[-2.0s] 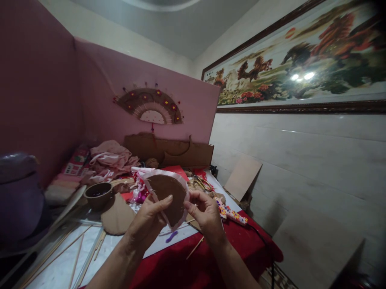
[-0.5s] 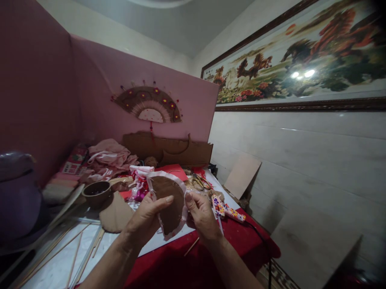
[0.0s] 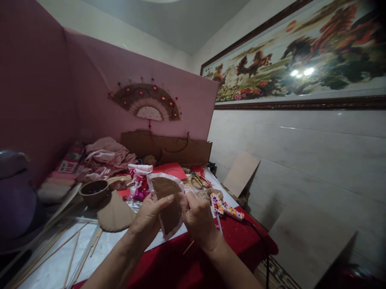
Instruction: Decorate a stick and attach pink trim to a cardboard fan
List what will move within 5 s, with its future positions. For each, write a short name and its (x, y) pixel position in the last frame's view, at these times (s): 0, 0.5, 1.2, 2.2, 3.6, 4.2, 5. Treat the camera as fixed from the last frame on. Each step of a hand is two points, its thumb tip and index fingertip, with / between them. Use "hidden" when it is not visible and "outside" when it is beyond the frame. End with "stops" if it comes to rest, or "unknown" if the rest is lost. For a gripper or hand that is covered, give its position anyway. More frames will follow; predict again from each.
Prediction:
left hand: (176, 196)/(176, 191) (172, 194)/(172, 185) (171, 194)/(171, 188) (170, 191)/(169, 184) (171, 193)/(170, 187) stops
right hand: (181, 196)/(181, 207) (186, 193)/(186, 211) (188, 198)/(185, 213) (178, 200)/(184, 205) (179, 196)/(183, 208) (181, 196)/(183, 210) (178, 208)/(180, 211)

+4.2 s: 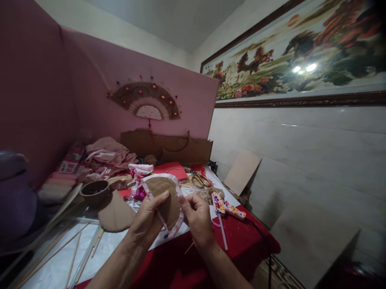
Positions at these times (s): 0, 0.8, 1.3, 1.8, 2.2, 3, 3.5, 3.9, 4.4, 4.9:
left hand: (171, 193)/(170, 188) (170, 193)/(169, 187) (169, 194)/(167, 187) (175, 196)/(175, 188) (176, 197)/(178, 190) (172, 196)/(177, 192) (174, 194)/(176, 190) (177, 198)/(179, 192) (177, 197)/(178, 190) (180, 199)/(180, 192)
right hand: (182, 196)/(184, 210) (179, 208)/(181, 211) (181, 202)/(179, 211) unknown

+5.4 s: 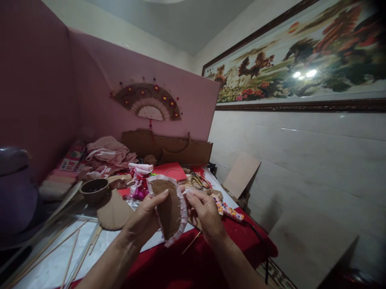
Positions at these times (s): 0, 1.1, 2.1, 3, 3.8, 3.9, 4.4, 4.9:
cardboard fan with pink trim: (169, 209) (174, 215) (173, 218) (172, 217) (175, 210) stops
left hand: (171, 192)/(178, 186) (179, 203)/(186, 192) (182, 202)/(186, 195) (181, 201)/(184, 193) (179, 196)/(180, 195) (177, 194)/(178, 192) stops
right hand: (187, 192)/(185, 205) (189, 197)/(191, 211) (187, 200)/(192, 219) (186, 201)/(189, 214) (210, 193)/(203, 199) (222, 194)/(218, 194) (228, 211)/(222, 202) (230, 214)/(226, 204)

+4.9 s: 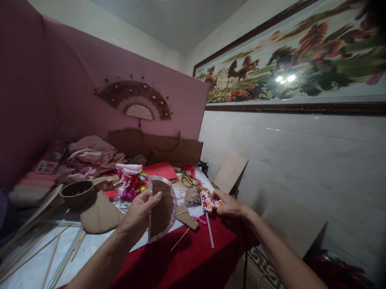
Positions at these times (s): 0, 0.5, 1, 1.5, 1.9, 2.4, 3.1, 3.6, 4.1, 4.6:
cardboard fan with pink trim: (161, 207) (161, 209) (163, 211) (167, 207) (185, 197) (183, 195) (168, 216) (169, 214) stops
floral-patterned hot glue gun: (210, 202) (216, 194) (208, 210) (205, 210) (215, 200) (240, 182) (183, 189) (179, 187) (178, 193) (178, 193)
left hand: (164, 193)/(164, 193) (165, 194)/(163, 192) (166, 196)/(164, 193) (171, 192)/(169, 190) (185, 187)/(183, 185) (184, 185)/(182, 182) (174, 200)/(176, 190) stops
right hand: (218, 210)/(213, 201) (220, 194)/(216, 191) (214, 203)/(215, 200) (210, 215)/(207, 210) (214, 203)/(210, 202) (231, 186)/(229, 188) (185, 209)/(181, 208) (189, 203)/(183, 194) (187, 208)/(182, 197) (188, 206)/(183, 197)

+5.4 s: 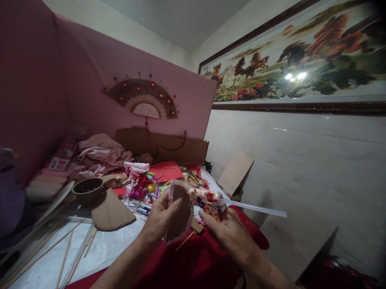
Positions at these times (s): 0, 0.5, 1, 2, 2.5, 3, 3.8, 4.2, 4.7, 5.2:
cardboard fan with pink trim: (179, 212) (179, 212) (179, 214) (179, 217) (180, 218) (179, 218) (178, 219) (178, 219) (179, 226) (180, 229)
left hand: (185, 199)/(185, 191) (186, 200)/(185, 193) (184, 199)/(185, 193) (184, 200)/(185, 194) (186, 201)/(186, 195) (185, 202)/(185, 196) (184, 200)/(185, 196) (184, 200)/(185, 196) (189, 207)/(189, 202) (191, 210)/(192, 206)
right hand: (203, 218)/(195, 204) (203, 216)/(194, 208) (205, 216)/(196, 209) (205, 214)/(196, 212) (204, 209)/(196, 212) (205, 209)/(198, 218) (207, 214)/(202, 226) (210, 212)/(204, 218) (204, 207)/(206, 216) (200, 206)/(194, 209)

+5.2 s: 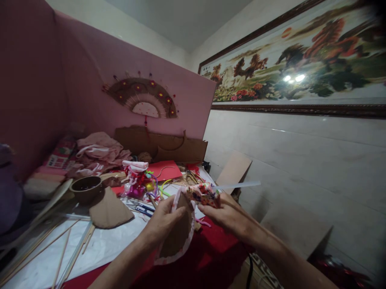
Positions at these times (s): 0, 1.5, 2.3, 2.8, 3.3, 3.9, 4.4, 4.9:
floral-patterned hot glue gun: (203, 194) (204, 194) (208, 196) (208, 197) (208, 198) (207, 197) (210, 198) (207, 197)
right hand: (198, 204)/(193, 207) (198, 205)/(203, 212) (205, 210)/(209, 216) (206, 210)/(214, 217) (207, 210)/(209, 216) (204, 207)/(205, 214) (207, 209)/(205, 214) (202, 208)/(200, 213)

